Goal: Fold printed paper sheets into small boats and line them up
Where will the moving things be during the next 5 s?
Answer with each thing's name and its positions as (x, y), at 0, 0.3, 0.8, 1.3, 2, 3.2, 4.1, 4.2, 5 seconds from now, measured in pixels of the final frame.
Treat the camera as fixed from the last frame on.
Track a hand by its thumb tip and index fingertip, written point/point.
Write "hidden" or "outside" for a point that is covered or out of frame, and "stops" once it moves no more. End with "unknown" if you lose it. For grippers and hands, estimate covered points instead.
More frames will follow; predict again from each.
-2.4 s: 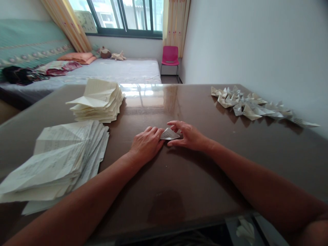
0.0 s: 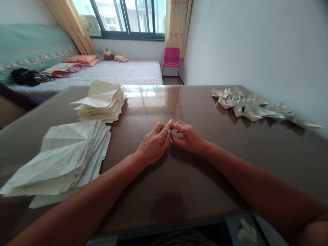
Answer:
left hand: (169, 136)/(174, 120) (168, 136)/(173, 121) (169, 136)/(175, 120) (170, 138)/(173, 119) (168, 137)/(172, 123) (166, 139)/(168, 138) (167, 137)/(169, 134) (167, 138)/(169, 136) (170, 140)/(171, 139)
right hand: (171, 137)/(166, 132) (170, 138)/(165, 132) (173, 137)/(170, 135) (173, 136)/(166, 129) (173, 137)/(168, 132) (176, 139)/(174, 134) (187, 151)/(173, 147) (187, 152)/(175, 148) (179, 143)/(177, 141)

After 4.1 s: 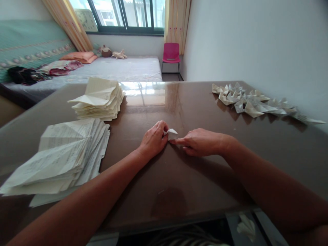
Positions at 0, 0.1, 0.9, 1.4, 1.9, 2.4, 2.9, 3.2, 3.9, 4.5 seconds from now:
left hand: (167, 135)/(168, 132) (167, 135)/(169, 133) (169, 138)/(170, 137) (166, 139)/(167, 141) (172, 144)/(171, 138) (168, 146)/(173, 140) (168, 151)/(170, 148) (167, 148)/(173, 145) (169, 140)/(168, 140) (166, 132)/(166, 129)
right hand: (187, 148)/(173, 144) (186, 150)/(174, 145) (179, 140)/(176, 138) (176, 139)/(172, 139) (174, 134)/(171, 134) (175, 153)/(166, 132) (173, 157)/(166, 132) (170, 165)/(166, 135) (172, 137)/(170, 124) (174, 132)/(172, 129)

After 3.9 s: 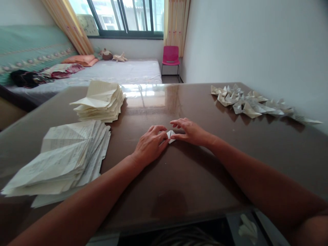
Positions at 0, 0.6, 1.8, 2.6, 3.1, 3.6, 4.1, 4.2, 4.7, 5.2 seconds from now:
folded paper boat: (171, 137) (170, 131) (168, 133) (168, 128) (167, 128) (168, 131) (168, 134) (168, 133) (168, 132) (168, 136)
left hand: (169, 141)/(167, 141) (166, 134)/(166, 130) (165, 133)/(166, 132) (155, 130)/(155, 129) (164, 137)/(173, 130) (165, 136)/(161, 137) (168, 139)/(164, 139) (168, 139)/(163, 139) (167, 136)/(161, 138) (168, 139)/(165, 133)
right hand: (171, 138)/(169, 125) (173, 133)/(172, 130) (172, 133)/(168, 133) (182, 127)/(180, 127) (179, 131)/(178, 130) (180, 131)/(177, 130) (171, 141)/(169, 138) (172, 138)/(172, 138) (172, 134)/(176, 134) (173, 135)/(175, 132)

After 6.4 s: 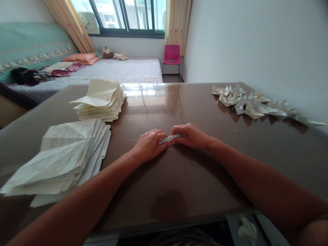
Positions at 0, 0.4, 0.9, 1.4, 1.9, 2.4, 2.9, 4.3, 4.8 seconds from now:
folded paper boat: (170, 139) (170, 137) (169, 139) (170, 136) (169, 133) (171, 134) (171, 136) (182, 114) (260, 95)
left hand: (169, 143)/(166, 144) (169, 141)/(162, 143) (169, 142)/(162, 144) (168, 139)/(162, 142) (165, 138)/(167, 132) (164, 137)/(167, 136) (167, 138)/(170, 134) (160, 127)/(160, 125) (160, 126)/(161, 126)
right hand: (173, 142)/(173, 139) (176, 139)/(174, 138) (172, 140)/(171, 140) (174, 137)/(174, 138) (178, 132)/(178, 133) (174, 132)/(174, 133) (174, 136)/(171, 130) (185, 114)/(184, 114) (261, 94)/(260, 95)

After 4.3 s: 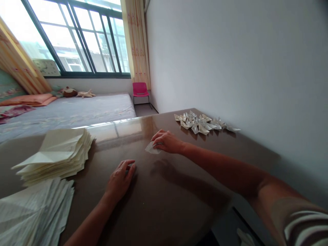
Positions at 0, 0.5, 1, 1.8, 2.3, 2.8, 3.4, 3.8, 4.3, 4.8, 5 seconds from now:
folded paper boat: (153, 148) (203, 120) (205, 112) (197, 112) hidden hidden hidden hidden hidden hidden hidden
printed white paper sheet: (23, 213) (23, 213) (23, 213) (23, 213) (23, 213) (23, 213) (23, 213) outside outside outside outside
left hand: (135, 165)/(135, 163) (135, 165)/(136, 163) (137, 167)/(136, 164) (136, 169)/(135, 166) (135, 167)/(137, 166) (134, 169)/(138, 167) (60, 189)/(47, 194) (44, 217)/(30, 223) (33, 216)/(18, 224) (43, 213)/(34, 216) (41, 212)/(32, 218)
right hand: (155, 147)/(154, 147) (203, 119)/(204, 120) (206, 111)/(207, 110) (197, 111)/(201, 110) (160, 178)/(158, 180) unknown

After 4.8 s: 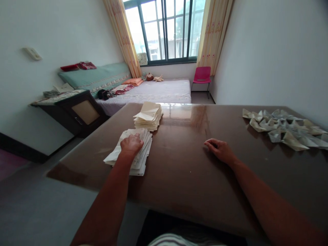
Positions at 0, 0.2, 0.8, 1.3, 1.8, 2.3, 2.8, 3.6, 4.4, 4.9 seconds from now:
printed white paper sheet: (125, 148) (121, 147) (122, 142) (193, 138) (193, 143) (193, 141) (192, 142) (191, 140) stops
left hand: (141, 141)/(138, 140) (141, 140)/(137, 141) (142, 137)/(140, 138) (182, 146)/(184, 147) (181, 147)/(183, 147) (183, 140)/(183, 130) (184, 141)/(186, 139) (195, 154)/(198, 145) (193, 152)/(197, 145) (186, 146)/(186, 143)
right hand: (206, 143)/(205, 145) (205, 143)/(205, 146) (191, 166)/(193, 170) (213, 126)/(212, 131) (207, 147)/(202, 144) (203, 140)/(202, 133) (203, 140)/(200, 139) (203, 139)/(201, 137) (203, 152)/(198, 149) (208, 150)/(206, 152)

